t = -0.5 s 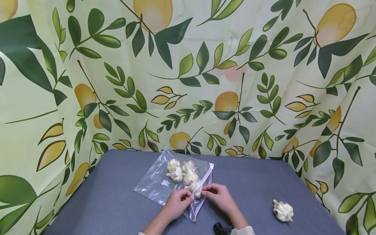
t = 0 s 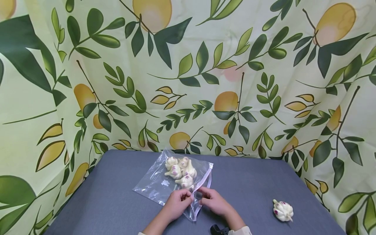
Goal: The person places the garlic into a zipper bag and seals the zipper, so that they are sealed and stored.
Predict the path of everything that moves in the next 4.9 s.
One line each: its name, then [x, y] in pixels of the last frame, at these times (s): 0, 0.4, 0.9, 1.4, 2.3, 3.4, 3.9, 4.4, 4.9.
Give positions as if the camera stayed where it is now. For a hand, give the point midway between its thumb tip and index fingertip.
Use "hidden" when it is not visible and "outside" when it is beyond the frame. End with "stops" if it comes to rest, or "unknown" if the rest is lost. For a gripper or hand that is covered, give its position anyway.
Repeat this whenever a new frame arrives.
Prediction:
white garlic bulb: [283, 211] [283, 211] [283, 211] [283, 211] [224, 189] [224, 187] [225, 186] [224, 185] [221, 184]
right hand: [198, 198] [199, 199] [234, 178] [276, 194] [221, 190] [224, 186] [226, 186] [226, 185] [224, 183]

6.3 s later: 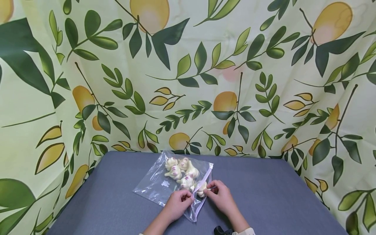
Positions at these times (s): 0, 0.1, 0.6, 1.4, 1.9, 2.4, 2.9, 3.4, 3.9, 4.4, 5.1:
clear zipper bag: [175, 184] [174, 184] [174, 184] [173, 184] [176, 185] [179, 190] [179, 189] [181, 189] [183, 188] stops
white garlic bulb: [203, 189] [202, 189] [195, 183] [204, 185] stops
left hand: [196, 203] [196, 203] [196, 203] [199, 202] [201, 208] [204, 217] [208, 230] [208, 234] stops
right hand: [208, 192] [208, 192] [202, 192] [203, 191] [219, 179] [216, 184] [212, 194] [218, 193] [213, 192] [209, 197] [214, 190]

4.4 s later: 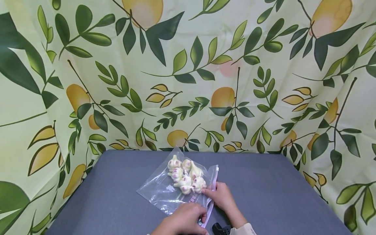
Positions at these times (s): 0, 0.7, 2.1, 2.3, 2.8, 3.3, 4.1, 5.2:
clear zipper bag: [180, 186] [183, 185] [189, 187] [189, 187] [188, 187] [187, 188] stops
left hand: [206, 232] [207, 233] [209, 234] [212, 226] [216, 224] [224, 173] [227, 173] [227, 170]
right hand: [208, 194] [213, 187] [227, 180] [217, 190] [226, 181] [228, 178] [228, 175] [226, 179]

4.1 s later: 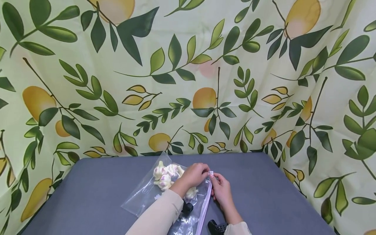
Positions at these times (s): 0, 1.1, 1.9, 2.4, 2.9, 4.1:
left hand: [211, 175] [211, 173] [208, 172] stops
right hand: [212, 177] [210, 181] [210, 198] [208, 200] [208, 201] [204, 226]

